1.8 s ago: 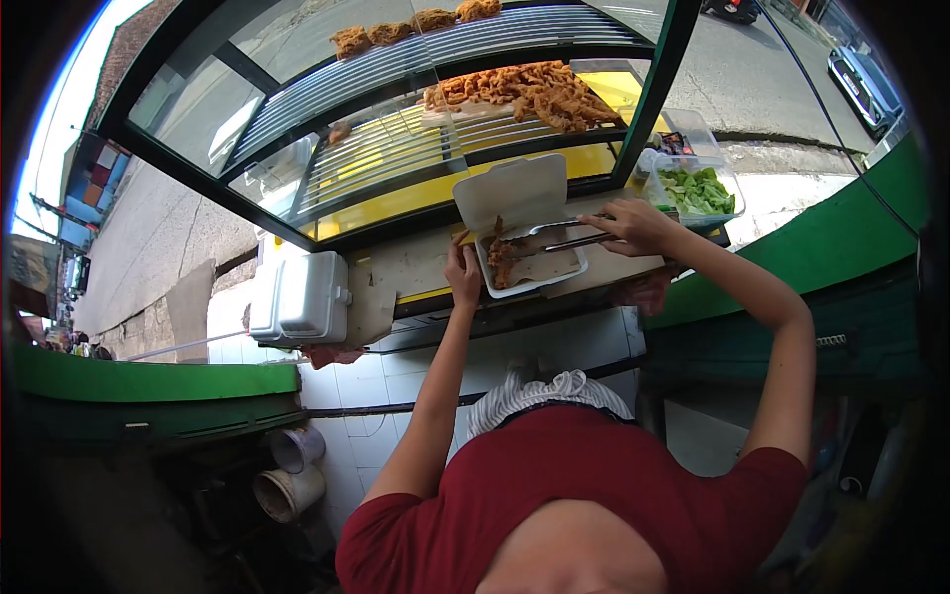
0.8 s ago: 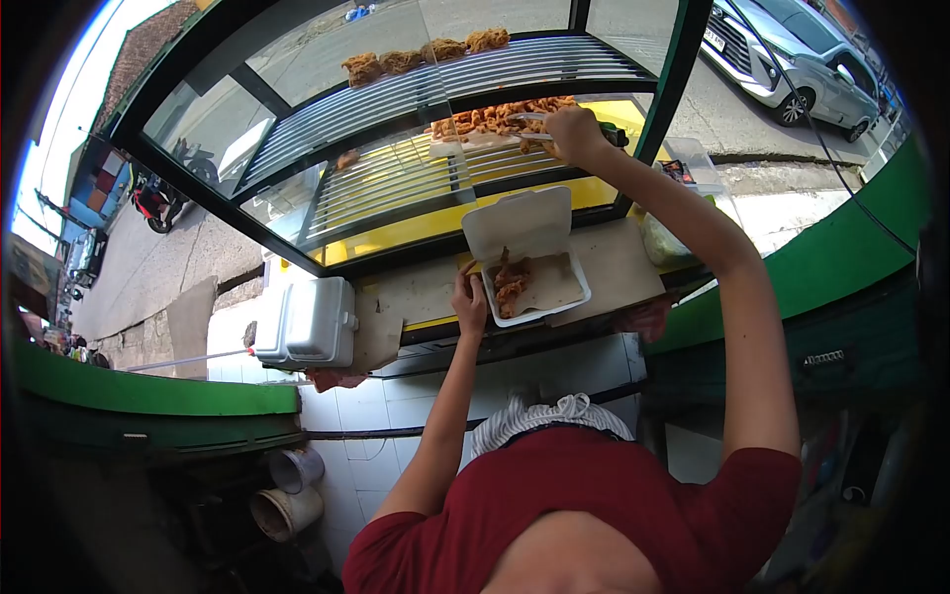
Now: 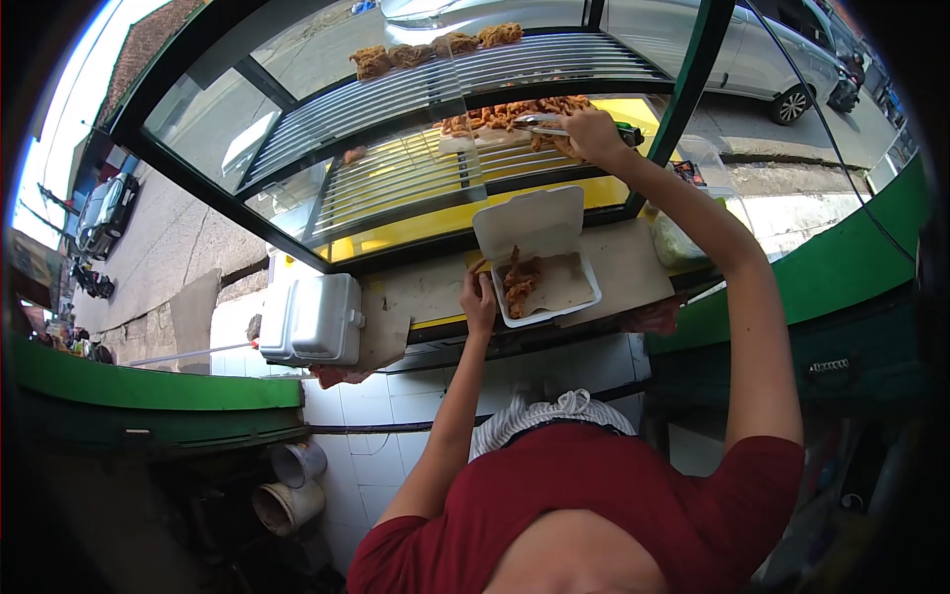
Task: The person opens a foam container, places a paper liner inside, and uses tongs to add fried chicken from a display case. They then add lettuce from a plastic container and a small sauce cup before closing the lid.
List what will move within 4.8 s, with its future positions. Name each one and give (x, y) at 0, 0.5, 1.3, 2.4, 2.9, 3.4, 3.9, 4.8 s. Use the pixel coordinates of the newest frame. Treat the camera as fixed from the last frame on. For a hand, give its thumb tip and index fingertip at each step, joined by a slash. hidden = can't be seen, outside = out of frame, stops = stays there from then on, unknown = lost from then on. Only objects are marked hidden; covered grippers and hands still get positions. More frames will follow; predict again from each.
white foam clamshell container: (536, 260) (536, 261) (537, 261) (620, 240) stops
metal tongs with green handle: (564, 126) (599, 238) (615, 253) (741, 220) (747, 229) (755, 219) (731, 254) (759, 223)
small fried chicken piece: (521, 123) (526, 244) (528, 268) hidden hidden hidden hidden hidden
pale lettuce leaf: hidden hidden hidden hidden (698, 223) (700, 222) (638, 266) (638, 266)
left hand: (482, 274)/(482, 262) (484, 273)/(483, 261) (491, 260)/(493, 241) (579, 242)/(578, 217) (579, 243)/(578, 221) (574, 254)/(574, 225) stops
right hand: (578, 133)/(566, 123) (639, 249)/(618, 229) (643, 268)/(627, 242) (756, 234)/(742, 207) (763, 238)/(750, 222) (782, 237)/(770, 213) (739, 265)/(725, 245) (772, 239)/(766, 220)

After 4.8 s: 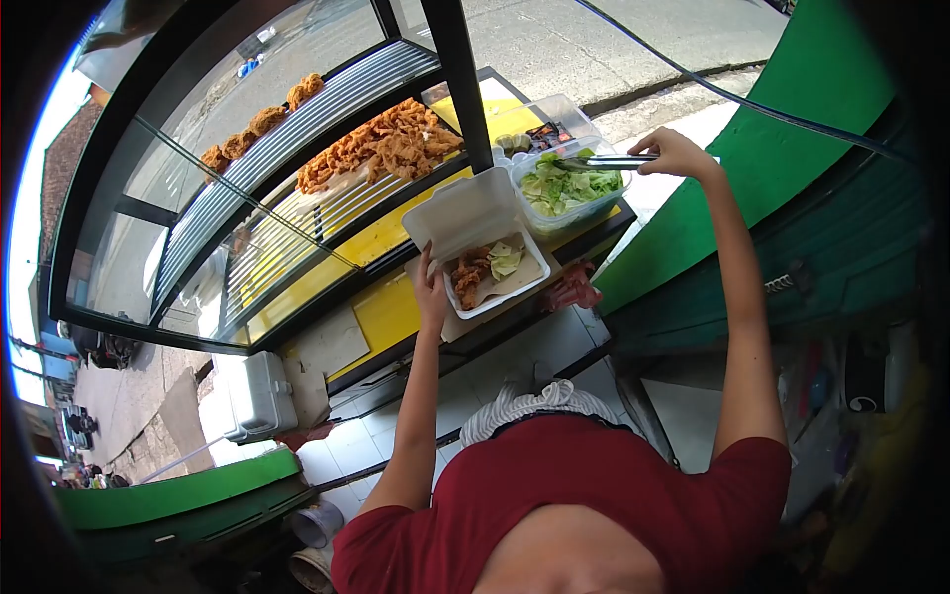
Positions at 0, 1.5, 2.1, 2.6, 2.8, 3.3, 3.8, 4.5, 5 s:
metal tongs with green handle: (623, 162) (636, 163) (606, 200) (596, 224) (617, 174) (618, 180) (624, 177) (599, 181) (609, 168)
green lettuce leaf: (555, 168) (504, 262) (504, 262) hidden hidden hidden hidden hidden hidden
green lettuce leaf: hidden (588, 173) (531, 215) (512, 260) stops
right hand: (644, 174)/(633, 155) (661, 172)/(647, 151) (635, 211)/(614, 186) (617, 233)/(593, 213) (644, 193)/(627, 160) (635, 190)/(627, 173) (646, 189)/(632, 164) (616, 188)/(597, 173) (637, 180)/(615, 159)

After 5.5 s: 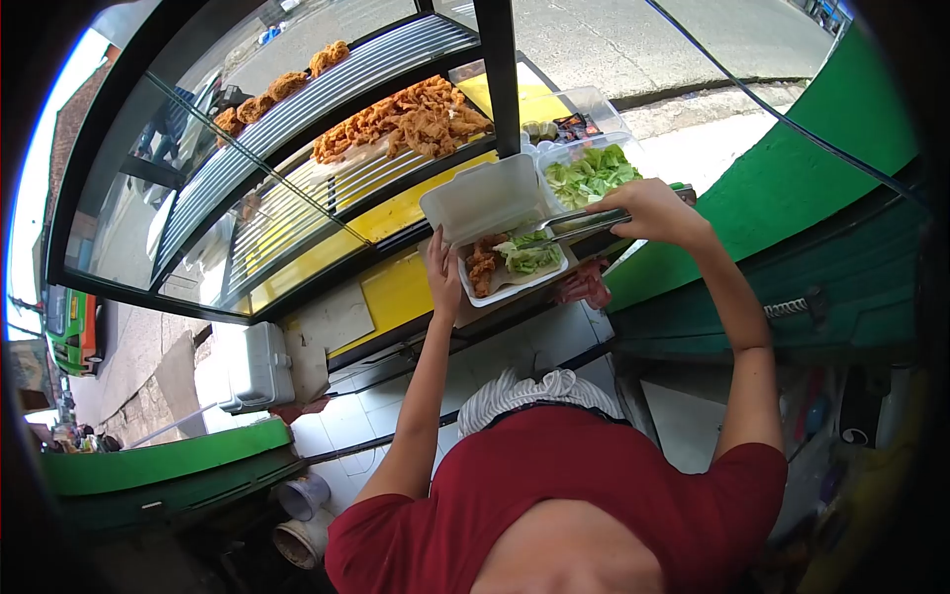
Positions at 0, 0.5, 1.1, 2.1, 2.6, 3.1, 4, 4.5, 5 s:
white foam clamshell container: (494, 232) (484, 242) (385, 318) (393, 308) (387, 306) (384, 305) (456, 270) (484, 247) (492, 237)
metal tongs with green handle: (597, 221) (594, 221) (485, 209) (413, 211) (424, 194) stops
sliding glass door: (211, 215) (211, 215) (211, 215) (211, 215) (211, 215) (212, 216) (348, 110) stops
left hand: (452, 252)/(440, 227) (440, 254)/(428, 232) (351, 340)/(334, 324) (357, 326)/(340, 308) (351, 327)/(336, 309) (347, 324)/(336, 307) (409, 281)/(399, 260) (436, 262)/(425, 241) (449, 250)/(436, 232)
right hand: (620, 227)/(592, 210) (614, 231)/(587, 206) (501, 241)/(496, 203) (436, 211)/(425, 199) (352, 208)/(333, 210) (253, 250)/(248, 242) (386, 161)/(396, 148) (460, 139)/(452, 129) (558, 125)/(558, 110)

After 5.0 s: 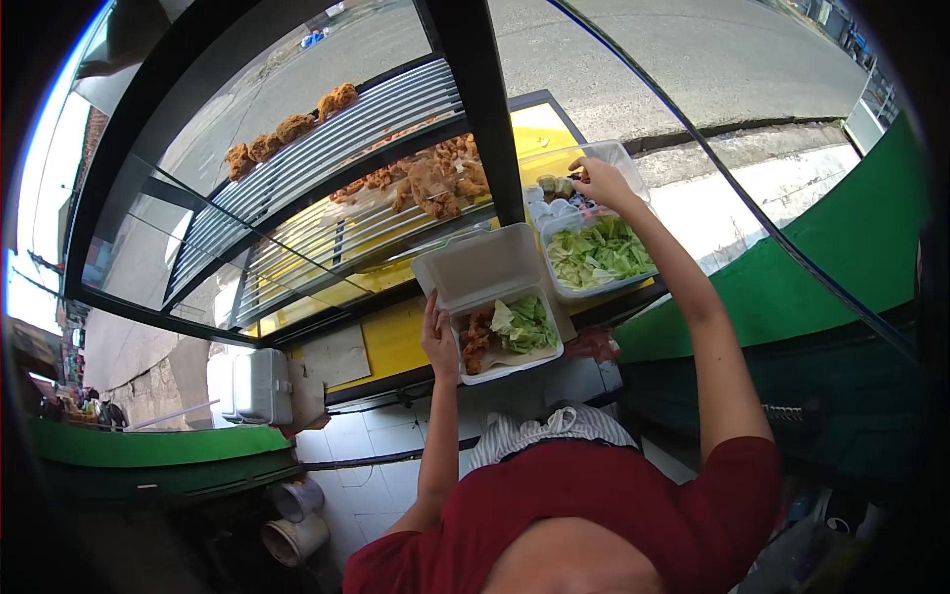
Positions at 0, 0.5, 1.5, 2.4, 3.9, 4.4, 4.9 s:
white foam clamshell container: (490, 303) (491, 301) (490, 300) (489, 308) (490, 329) (386, 407) (273, 498)
small sauce cup: hidden (553, 190) (559, 174) (502, 338) hidden hidden hidden
left hand: (445, 313)/(434, 292) (451, 309)/(438, 289) (447, 323)/(427, 298) (458, 338)/(433, 312) (485, 348)/(448, 319) (384, 433)/(344, 423) (275, 519)/(264, 510)
right hand: (572, 185)/(575, 168) (552, 187)/(566, 187) (551, 188)/(556, 161) (483, 261)/(467, 235) (513, 328)/(519, 293) (405, 386)/(396, 356) (274, 485)/(265, 466)

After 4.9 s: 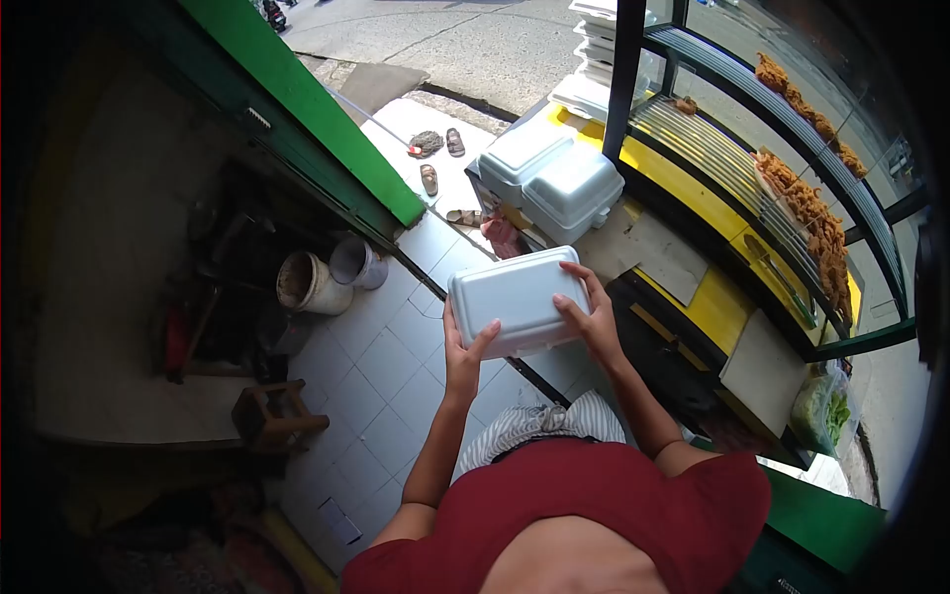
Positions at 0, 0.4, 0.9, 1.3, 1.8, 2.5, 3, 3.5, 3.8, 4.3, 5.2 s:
white foam clamshell container: (520, 301) (479, 200) (471, 94) (486, 81) (494, 86) (499, 82) (566, 90) (567, 107) (562, 106) (577, 104) (577, 104)
white foam clamshell container: (585, 98) (585, 98) (585, 98) (585, 98) (592, 103) (597, 94) (591, 64) (583, 79) (583, 80) (579, 72) (579, 72)
left hand: (497, 325)/(456, 290) (461, 223)/(427, 191) (449, 111)/(442, 97) (466, 86)/(466, 76) (478, 86)/(482, 77) (485, 82)/(486, 73) (563, 85)/(559, 70) (559, 88)/(565, 84) (553, 90)/(560, 89) (532, 103)/(536, 97) (495, 185)/(499, 138)
right hand: (558, 299)/(562, 268) (517, 209)/(526, 183) (485, 104)/(495, 94) (581, 86)/(604, 105) (601, 98)/(604, 129) (613, 95)/(615, 105) (609, 66)/(611, 78) (595, 78)/(603, 91) (597, 79)/(601, 92) (583, 78)/(595, 99) (507, 191)/(514, 146)

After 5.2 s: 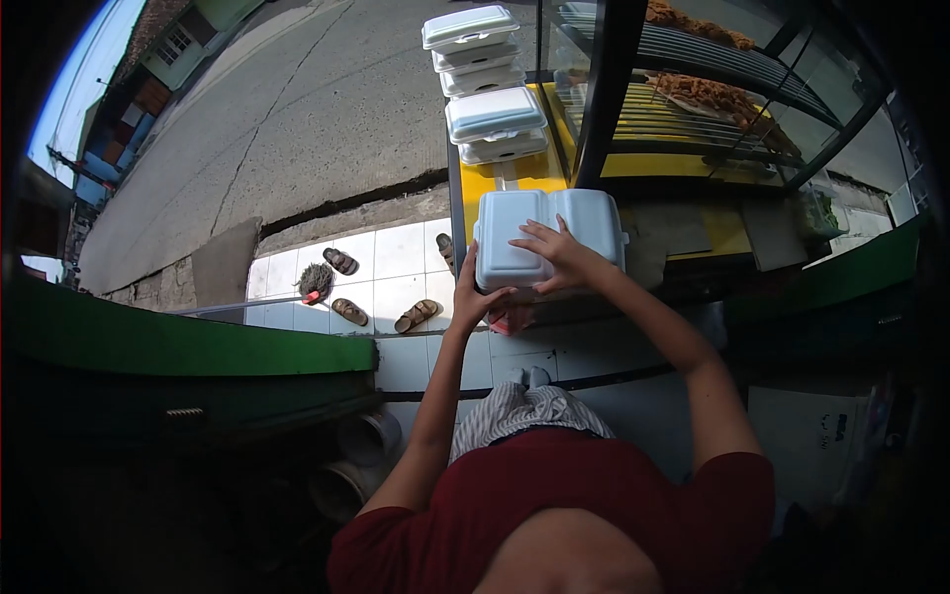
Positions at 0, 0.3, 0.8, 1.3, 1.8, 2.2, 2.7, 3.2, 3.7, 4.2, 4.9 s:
white foam clamshell container: (549, 238) (549, 237) (548, 212) (576, 136) (539, 222) (522, 219) (528, 215) (528, 215) (530, 212) (537, 184) (531, 183)
brown paper liner: (646, 249) (646, 249) (646, 249) (646, 249) (646, 249) (646, 249) (647, 261) (652, 250) (650, 172) (545, 231) (547, 231)
left hand: (512, 291)/(472, 241) (512, 293)/(473, 244) (511, 290)/(476, 246) (518, 282)/(479, 242) (524, 243)/(482, 197) (505, 232)/(443, 197) (513, 229)/(460, 191) (512, 227)/(468, 192) (510, 221)/(477, 190) (486, 191)/(497, 182) (482, 190)/(492, 183)
right hand: (541, 290)/(513, 243) (542, 290)/(509, 247) (540, 251)/(514, 248) (633, 127)/(599, 83) (593, 207)/(583, 163) (648, 237)/(652, 222) (637, 261)/(648, 237) (646, 220)/(656, 220) (678, 178)/(688, 178) (570, 271)/(571, 265) (599, 250)/(581, 247)

